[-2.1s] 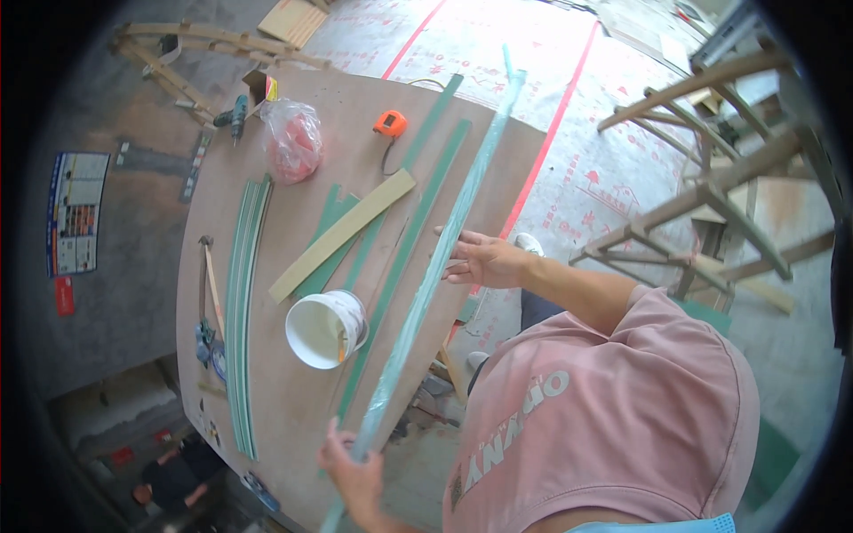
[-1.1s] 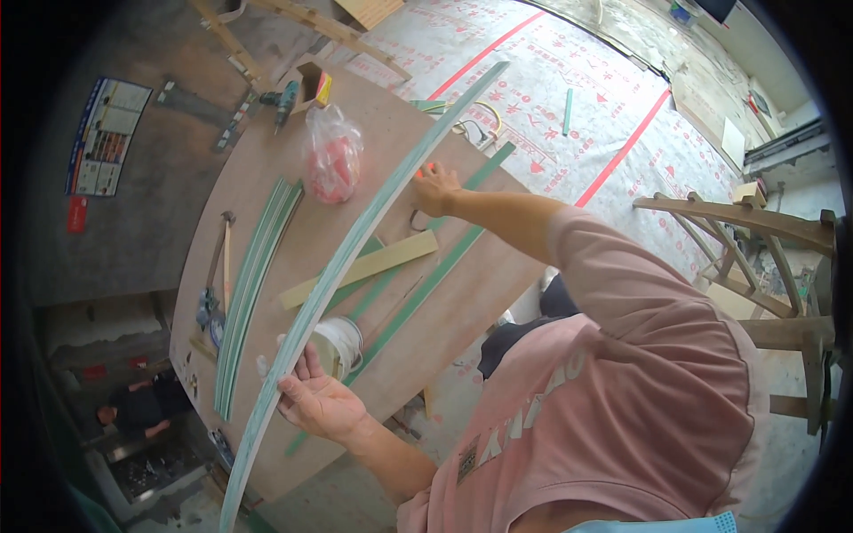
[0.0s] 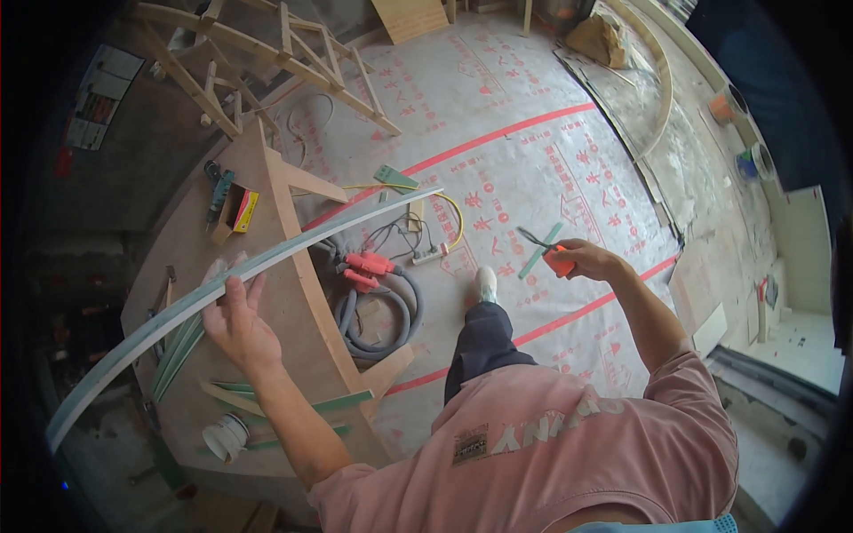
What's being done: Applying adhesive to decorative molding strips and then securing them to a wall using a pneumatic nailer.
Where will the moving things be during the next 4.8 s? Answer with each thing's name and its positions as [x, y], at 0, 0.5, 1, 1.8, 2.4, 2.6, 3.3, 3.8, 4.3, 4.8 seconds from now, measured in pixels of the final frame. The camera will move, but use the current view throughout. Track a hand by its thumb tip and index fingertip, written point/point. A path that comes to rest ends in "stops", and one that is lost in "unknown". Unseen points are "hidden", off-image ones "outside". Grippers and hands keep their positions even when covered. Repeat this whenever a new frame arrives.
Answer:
long green molding strip: [237, 273] [167, 110] [109, 100] hidden hidden hidden hidden hidden hidden hidden
orange tape measure: [560, 260] [593, 132] outside outside [195, 33] stops
left hand: [228, 277]/[220, 262] [127, 103]/[120, 119] unknown
right hand: [553, 254]/[551, 256] [584, 127]/[583, 128] outside [201, 60]/[191, 69] [223, 29]/[223, 28] [209, 18]/[211, 17] unknown

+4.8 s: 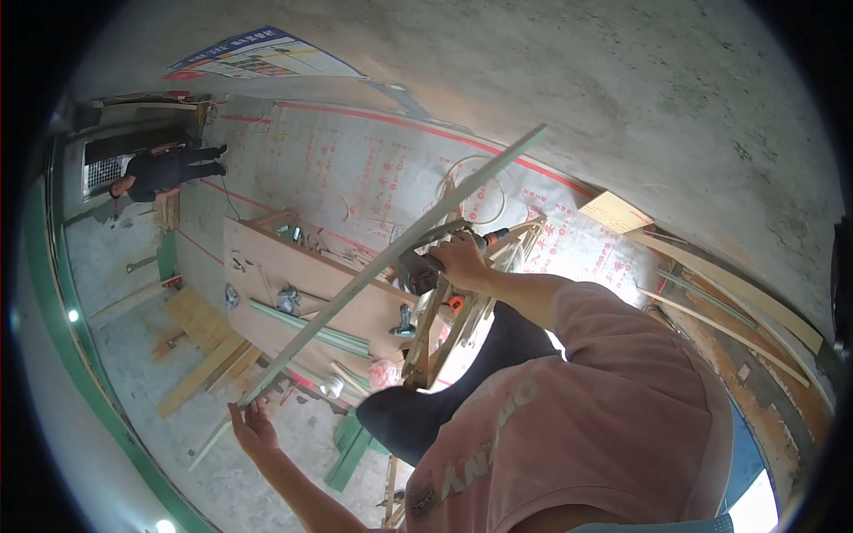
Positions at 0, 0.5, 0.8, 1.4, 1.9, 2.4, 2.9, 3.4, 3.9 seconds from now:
long green molding strip: [340, 300] [378, 242] [424, 147] [368, 111] [339, 131] [325, 153] [368, 129] [378, 149] [399, 157]
gray pneumatic nailer with air hose: [433, 260] [536, 197] [668, 253] [645, 341] [701, 383] [651, 327] [631, 325] [606, 314] [587, 315]
left hand: [226, 405]/[237, 397] [206, 342]/[216, 333] [174, 228]/[189, 218] [180, 144]/[203, 126] [184, 165]/[207, 143] [310, 160]/[294, 115] [372, 136]/[372, 90] [391, 173]/[424, 135] [410, 189]/[454, 161]
right hand: [440, 263]/[432, 258] [514, 213]/[520, 194] [634, 211]/[631, 210] [656, 311]/[645, 302] [699, 336]/[699, 332] [624, 308]/[638, 305] [604, 324]/[615, 322] [582, 316]/[594, 320] [567, 320]/[575, 316]

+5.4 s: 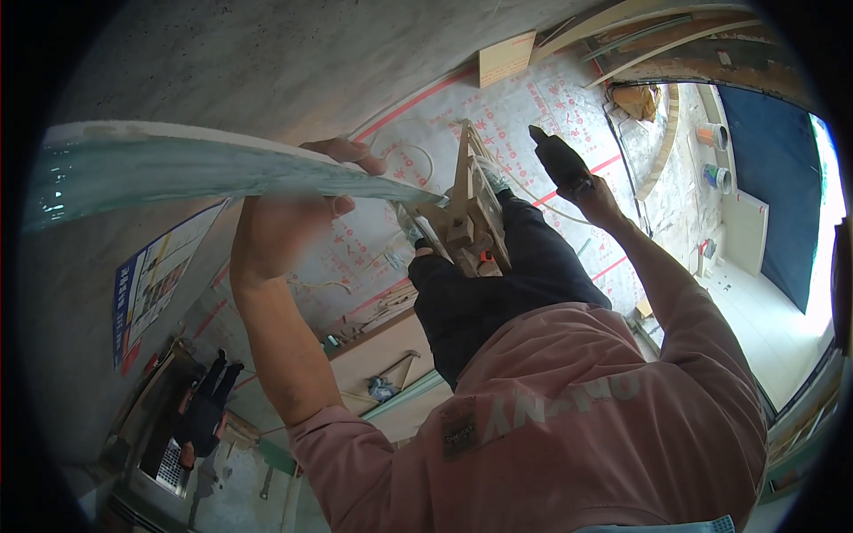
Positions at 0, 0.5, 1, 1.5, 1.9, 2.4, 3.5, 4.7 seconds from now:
long green molding strip: [300, 173] [300, 126] [307, 134] [337, 181] stops
gray pneumatic nailer with air hose: [564, 164] [552, 166] [546, 148] [592, 110] [607, 148] [634, 126] [616, 192] [591, 190]
left hand: [354, 201]/[362, 153] [328, 154]/[309, 81] [268, 179]/[270, 111] [574, 202]/[564, 179] [586, 201]/[575, 185] [515, 199]/[505, 207] [485, 291]/[475, 278] [450, 261]/[431, 258]
right hand: [565, 186]/[563, 184] [562, 188]/[559, 185] [549, 173]/[552, 162] [597, 107]/[593, 124] [612, 139]/[612, 155] [625, 129]/[626, 138] [599, 204]/[600, 206] [572, 202]/[572, 196]

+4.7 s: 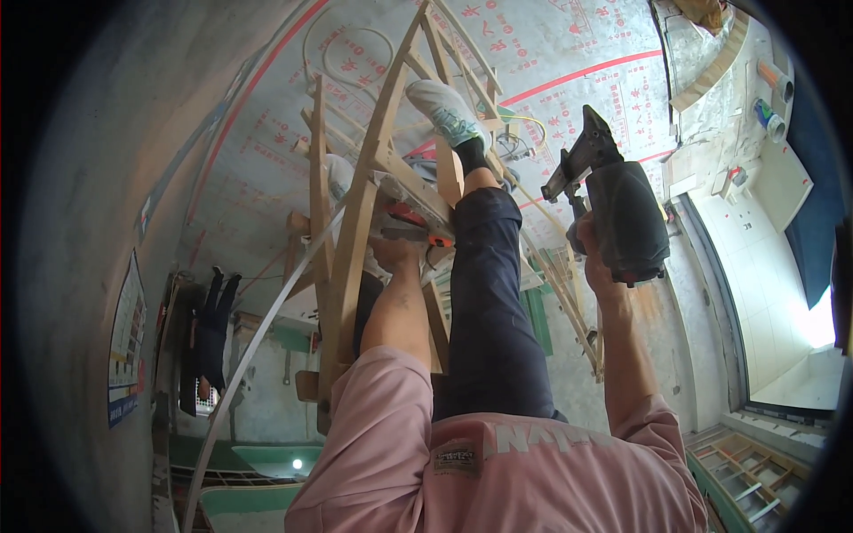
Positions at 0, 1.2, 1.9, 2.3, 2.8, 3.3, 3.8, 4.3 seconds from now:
long green molding strip: [267, 320] [267, 320] [267, 320] [267, 320] [267, 320] [267, 320] [138, 282] [114, 184]
gray pneumatic nailer with air hose: [613, 213] [759, 257] [736, 340] [721, 273] [747, 316] [789, 300] [766, 337] [749, 237]
strip of nails: [404, 233] [669, 179] [692, 248] hidden hidden hidden hidden hidden
left hand: [395, 241]/[371, 237] [679, 154]/[652, 162] [683, 262]/[647, 211] [597, 313]/[584, 267] [574, 353]/[567, 283] [210, 515]/[192, 480] [149, 511]/[150, 511] outside
right hand: [572, 226]/[576, 212] [747, 254]/[724, 255] [740, 352]/[721, 320] [747, 273]/[728, 288] [773, 314]/[751, 342] [789, 301]/[761, 326] [746, 344]/[735, 346] [777, 239]/[749, 271]

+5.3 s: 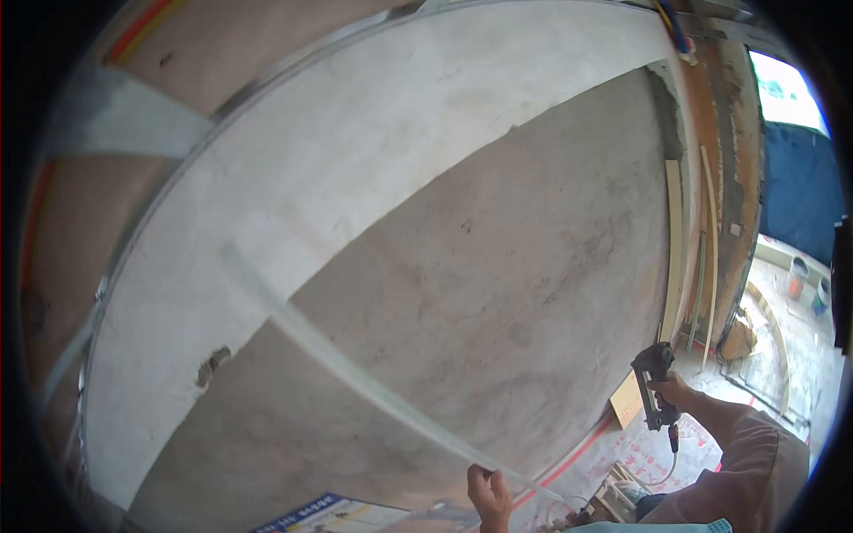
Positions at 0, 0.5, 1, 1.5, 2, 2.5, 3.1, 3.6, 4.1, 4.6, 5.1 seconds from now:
long green molding strip: [407, 413] [459, 479] [544, 401] [497, 334] outside hidden hidden hidden hidden hidden hidden
gray pneumatic nailer with air hose: [656, 380] [651, 358] [602, 375] [648, 224] [688, 31] outside outside outside outside outside outside
left hand: [496, 471]/[492, 461] [442, 473]/[431, 468] [424, 428]/[400, 420] [286, 450]/[279, 428] [120, 427]/[125, 436] unknown
right hand: [648, 385]/[655, 386] [643, 345]/[642, 356] [595, 365]/[588, 372] [626, 222]/[624, 227] [656, 7]/[647, 18] outside outside outside outside outside outside

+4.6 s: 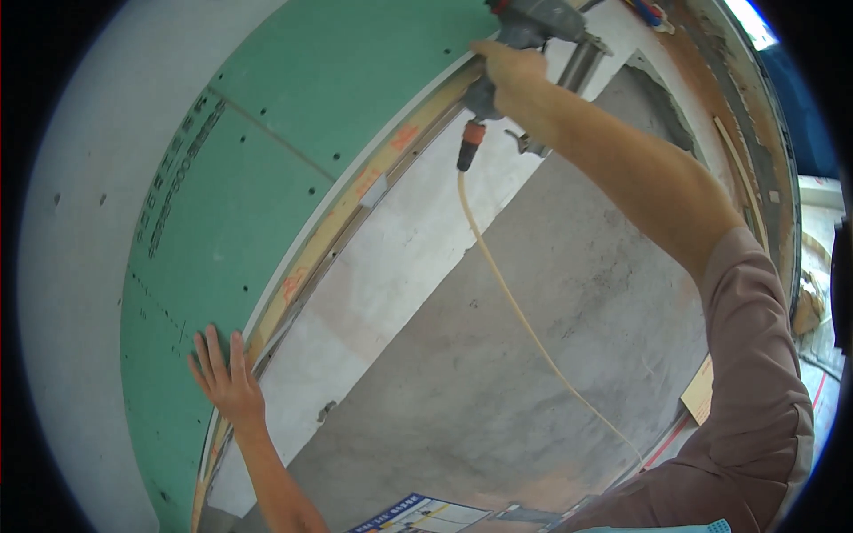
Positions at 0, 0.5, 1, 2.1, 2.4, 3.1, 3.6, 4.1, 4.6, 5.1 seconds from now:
long green molding strip: [336, 191] [337, 186] [341, 178] [365, 121] [362, 95] [350, 140] [319, 206] [306, 222] stops
gray pneumatic nailer with air hose: [526, 47] [522, 48] [520, 44] [670, 130] [634, 100] [562, 127] [488, 212] [418, 245] [412, 253] [411, 253]
left hand: [238, 352]/[236, 331] [251, 331]/[248, 305] [280, 271]/[288, 232] [271, 287]/[265, 253] [262, 293]/[256, 258] [269, 283]/[263, 255] [272, 278]/[278, 242] stops
right hand: [470, 45]/[488, 55] [471, 41]/[492, 51] [467, 42]/[489, 56] [650, 142]/[654, 151] [618, 115]/[619, 124] [547, 142]/[524, 127] [520, 217]/[480, 181] [457, 245]/[397, 247] stops

